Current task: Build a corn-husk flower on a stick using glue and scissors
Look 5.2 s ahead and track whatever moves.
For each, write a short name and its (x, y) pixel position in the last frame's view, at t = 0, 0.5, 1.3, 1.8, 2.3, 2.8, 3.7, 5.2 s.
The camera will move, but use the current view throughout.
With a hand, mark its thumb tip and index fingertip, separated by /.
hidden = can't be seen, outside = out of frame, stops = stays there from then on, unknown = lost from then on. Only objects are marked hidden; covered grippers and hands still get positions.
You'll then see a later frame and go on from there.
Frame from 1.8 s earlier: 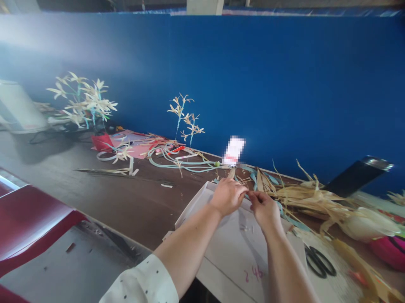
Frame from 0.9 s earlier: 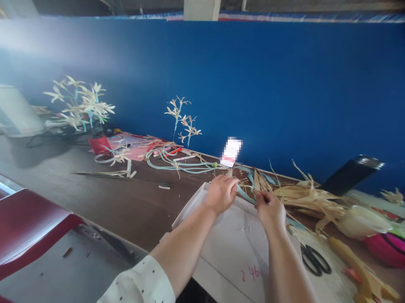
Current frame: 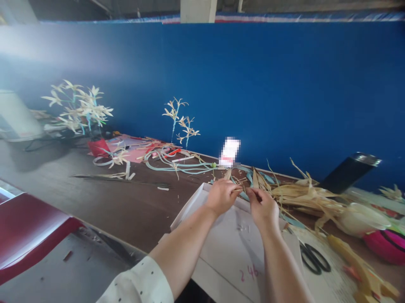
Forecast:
left hand: (242, 190)/(242, 190) (235, 183)/(236, 185) (244, 189)/(243, 190) (239, 194)/(242, 193) (242, 193)/(243, 191) (245, 193)/(242, 195) (242, 194)/(241, 197) (244, 197)/(238, 202)
right hand: (249, 189)/(247, 190) (268, 187)/(266, 187) (247, 187)/(246, 188) (246, 189)/(246, 194) stops

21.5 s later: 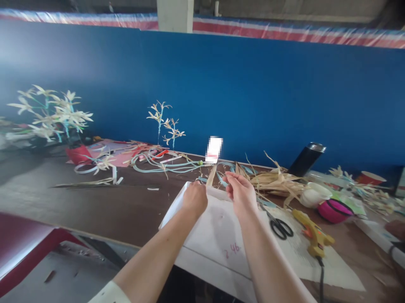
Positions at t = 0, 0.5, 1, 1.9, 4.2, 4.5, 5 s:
thin stick with corn-husk strip: (204, 198) (210, 192) (216, 186) (219, 186) (211, 184) stops
left hand: (204, 191)/(204, 191) (206, 192)/(207, 194) (210, 186)/(211, 187) (216, 189)/(218, 188) (213, 186)/(214, 186) stops
right hand: (227, 174)/(227, 173) (233, 179)/(233, 179) (224, 185)/(223, 186) (223, 183)/(221, 187) (183, 162)/(183, 163) (195, 155)/(197, 157) (227, 175)/(230, 176)

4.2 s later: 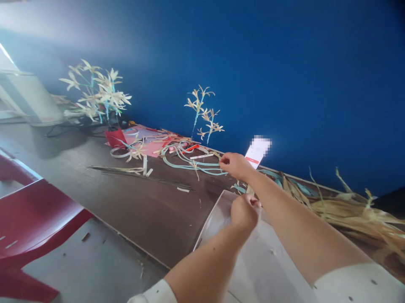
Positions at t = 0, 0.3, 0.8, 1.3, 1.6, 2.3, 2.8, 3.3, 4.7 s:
thin stick with corn-husk strip: (254, 200) (256, 199) (261, 202) (257, 203) (258, 203) (263, 204) (272, 210) (274, 210) (270, 182)
left hand: (258, 204)/(258, 203) (260, 202)/(261, 205) (261, 202)/(261, 204) (261, 207)/(262, 209) (258, 211)/(259, 211) (263, 209)/(264, 206) (268, 208)/(266, 205) (272, 211)/(270, 213) (254, 184)/(256, 183)
right hand: (221, 164)/(220, 165) (247, 162)/(247, 164) (301, 202)/(300, 202) (260, 168)/(261, 167) (232, 170)/(233, 169) (300, 209)/(301, 205) (283, 214)/(280, 209) (282, 213)/(278, 211) (293, 181)/(292, 182)

